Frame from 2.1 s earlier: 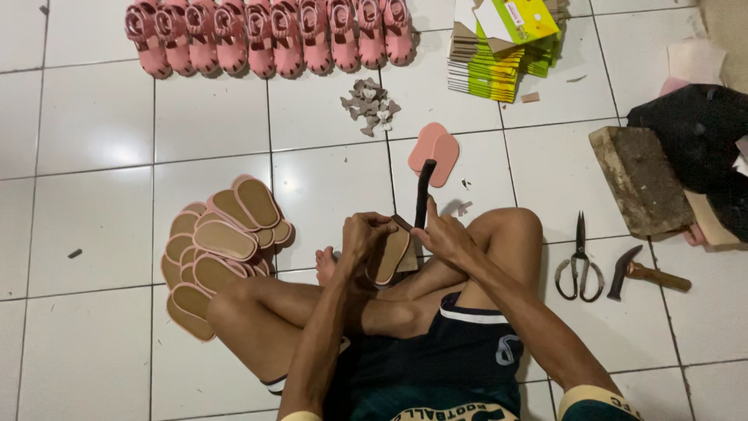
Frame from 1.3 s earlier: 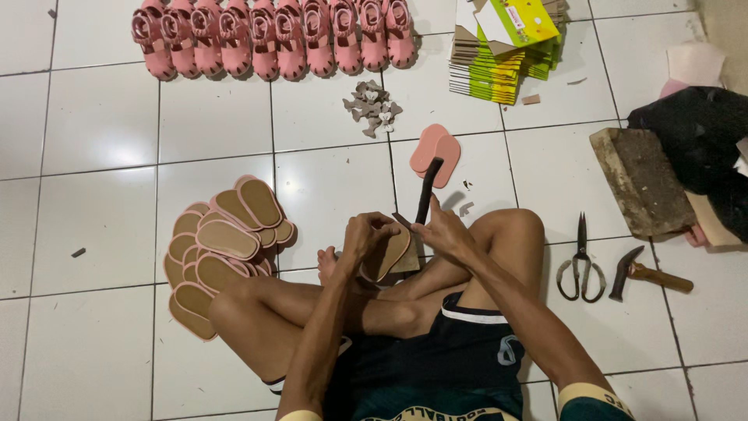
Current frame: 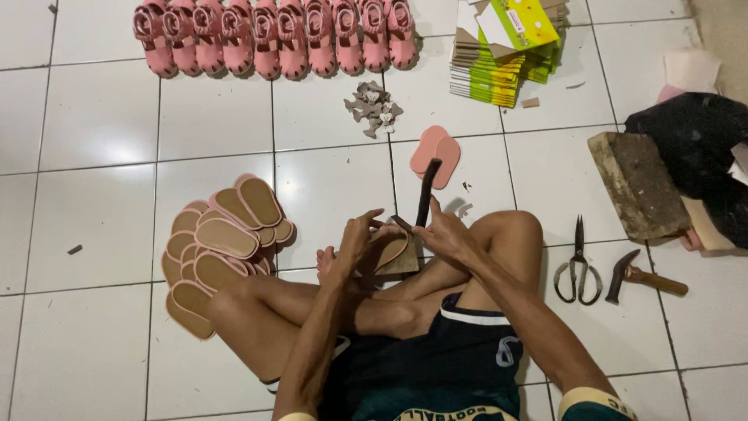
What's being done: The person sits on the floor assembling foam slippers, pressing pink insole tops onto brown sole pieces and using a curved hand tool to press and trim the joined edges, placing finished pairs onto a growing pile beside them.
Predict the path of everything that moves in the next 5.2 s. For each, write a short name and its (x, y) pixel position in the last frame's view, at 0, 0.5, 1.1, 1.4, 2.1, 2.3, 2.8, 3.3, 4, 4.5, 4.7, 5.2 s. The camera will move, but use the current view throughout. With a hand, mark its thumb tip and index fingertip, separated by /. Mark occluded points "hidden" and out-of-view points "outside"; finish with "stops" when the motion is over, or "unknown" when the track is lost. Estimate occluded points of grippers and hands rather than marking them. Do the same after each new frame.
hammer with curved black handle: (425, 198) (416, 193) (416, 192) (412, 202) (409, 200) (412, 206) (407, 201) (418, 190) (416, 194) (420, 200) (440, 192) (414, 199)
left hand: (395, 225)/(383, 207) (395, 232)/(388, 226) (397, 231)/(388, 225) (397, 232)/(389, 231) (390, 231)/(385, 229) (390, 230)/(385, 226) (391, 232)/(384, 231) (391, 231)/(387, 222) (393, 232)/(386, 225) (390, 231)/(383, 223) (383, 233)/(378, 226) (391, 233)/(386, 226)
right hand: (414, 229)/(427, 193) (405, 224)/(421, 187) (409, 225)/(422, 186) (411, 234)/(420, 193) (406, 235)/(416, 191) (410, 237)/(419, 192) (406, 234)/(413, 190) (409, 223)/(427, 172) (410, 230)/(420, 178) (415, 236)/(426, 190) (423, 219)/(443, 207) (405, 229)/(423, 215)

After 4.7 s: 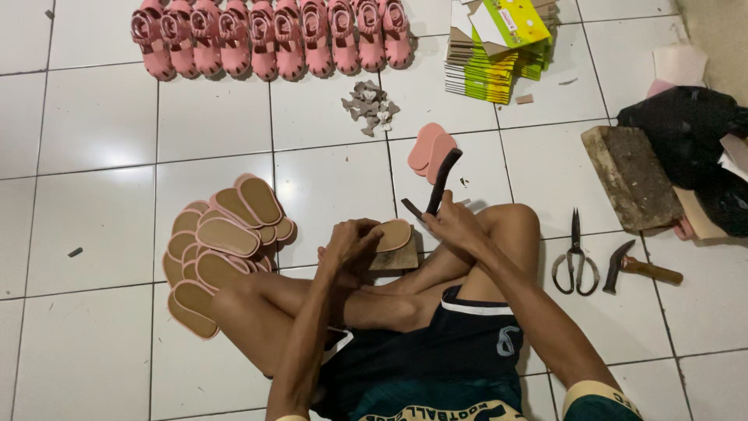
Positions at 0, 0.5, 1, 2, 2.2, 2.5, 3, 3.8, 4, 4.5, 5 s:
small pink and brown slipper sole: (383, 237) (389, 239) (391, 235) (394, 239) (399, 237) (400, 238) (400, 239) (405, 239) stops
hammer with curved black handle: (438, 188) (413, 196) (415, 188) (415, 207) (420, 193) (418, 208) (421, 200) (426, 198) (419, 192) (423, 194) (421, 198)
left hand: (382, 230)/(378, 224) (390, 230)/(385, 223) (393, 227)/(386, 224) (391, 229)/(385, 222) (397, 228)/(385, 207) (394, 227)/(380, 204) (392, 225)/(384, 218) (397, 225)/(381, 206) (395, 225)/(385, 220) (397, 222)/(382, 211) (395, 221)/(388, 220)
right hand: (422, 216)/(441, 203) (404, 226)/(422, 212) (405, 218)/(425, 211) (406, 236)/(426, 222) (407, 222)/(427, 218) (407, 237)/(425, 227) (405, 229)/(426, 222) (405, 228)/(426, 224) (402, 221)/(424, 215) (405, 223)/(423, 218) (404, 228)/(425, 218)

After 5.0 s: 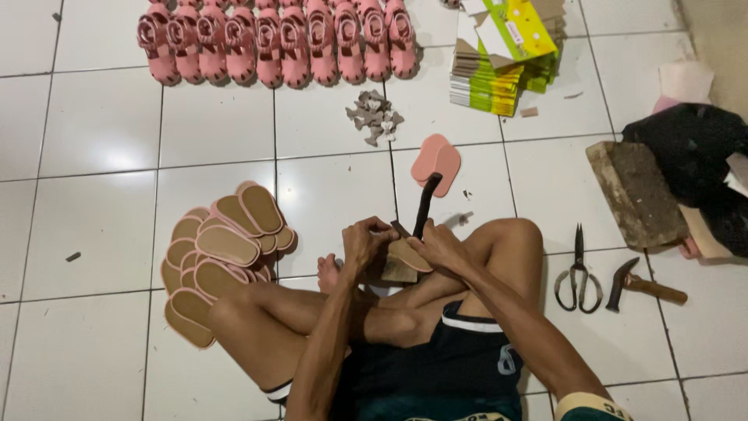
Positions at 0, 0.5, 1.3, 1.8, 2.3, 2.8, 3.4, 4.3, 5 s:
small pink and brown slipper sole: (408, 254) (409, 256) (402, 259) (399, 257) (403, 261) (404, 262) (402, 263) stops
hammer with curved black handle: (423, 209) (419, 209) (430, 224) (431, 227) (430, 212) (421, 212) (417, 206) (420, 211) (425, 207)
right hand: (405, 240)/(427, 229) (405, 241)/(425, 231) (405, 247)/(428, 243) (398, 256)/(422, 258) (411, 232)/(424, 240) (405, 237)/(426, 236) (406, 235)/(424, 232) (405, 238)/(423, 238) (408, 230)/(426, 229)

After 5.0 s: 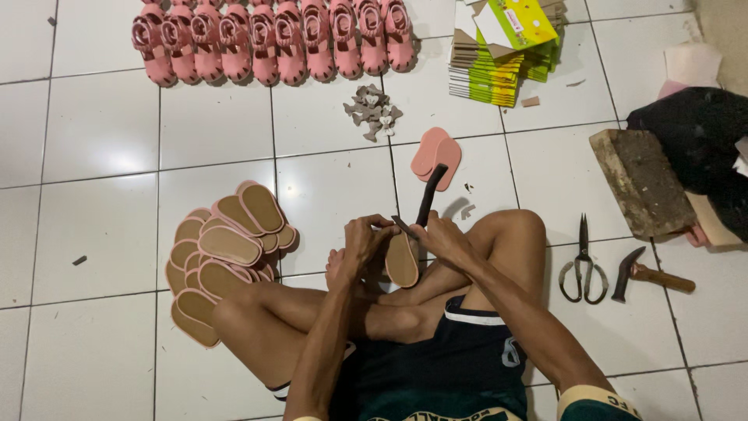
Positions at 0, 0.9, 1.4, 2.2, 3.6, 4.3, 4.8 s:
hammer with curved black handle: (427, 200) (422, 196) (422, 197) (429, 219) (434, 195) (430, 196) (428, 208)
left hand: (397, 227)/(389, 223) (376, 243)/(364, 237) (372, 244)/(361, 237) (394, 230)/(388, 226) (401, 227)/(390, 216) (398, 231)/(390, 228) (391, 225)/(384, 231)
right hand: (410, 224)/(429, 223) (408, 223)/(427, 220) (408, 222)/(427, 220) (414, 239)/(431, 238) (420, 221)/(439, 221) (414, 220)/(431, 220) (398, 241)/(427, 227)

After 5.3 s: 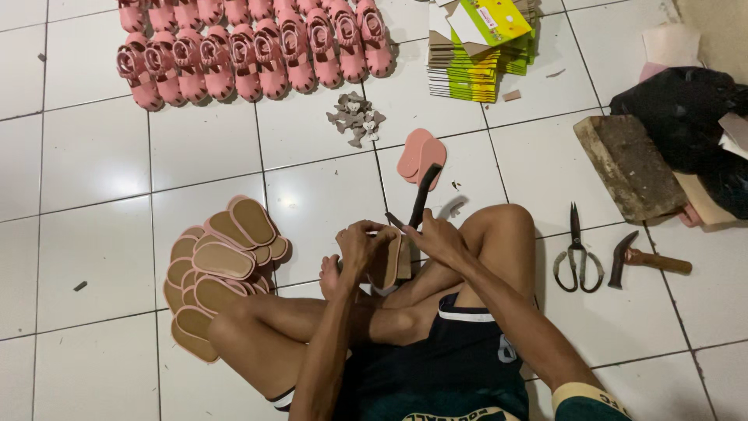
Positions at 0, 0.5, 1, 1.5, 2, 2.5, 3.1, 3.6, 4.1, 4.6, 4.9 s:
hammer with curved black handle: (421, 200) (415, 203) (416, 203) (414, 204) (410, 199) (416, 198) (422, 190) (411, 201) (412, 191) (403, 193) (407, 198)
right hand: (403, 229)/(424, 224) (407, 235)/(424, 223) (407, 236)/(424, 227) (407, 237)/(423, 225) (404, 234)/(419, 221) (405, 230)/(422, 217) (413, 225)/(426, 219) (407, 234)/(423, 218) (404, 225)/(422, 214) (398, 226)/(417, 209) (401, 232)/(418, 218)

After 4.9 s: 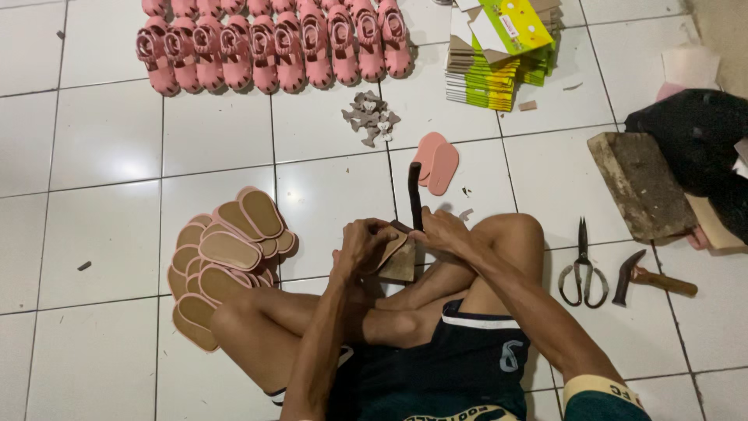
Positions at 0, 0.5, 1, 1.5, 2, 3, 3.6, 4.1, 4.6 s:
small pink and brown slipper sole: (383, 251) (385, 252) (385, 252) (386, 250) (381, 249) (395, 268) (393, 263) stops
hammer with curved black handle: (415, 201) (408, 204) (409, 202) (404, 198) (398, 207) (475, 241) (472, 251) (449, 223) (415, 236)
left hand: (394, 234)/(385, 228) (395, 234)/(390, 232) (355, 234)/(378, 225) (386, 247)/(371, 229) (386, 245)/(363, 222) (389, 283)/(387, 276) (396, 276)/(383, 257) (406, 276)/(388, 261) (404, 269)/(390, 248)
right hand: (407, 235)/(425, 222) (406, 234)/(422, 217) (405, 233)/(421, 219) (399, 229)/(415, 206) (394, 237)/(410, 223) (425, 263)/(429, 241) (417, 269)/(421, 258) (429, 246)/(434, 246) (410, 252)/(420, 253)

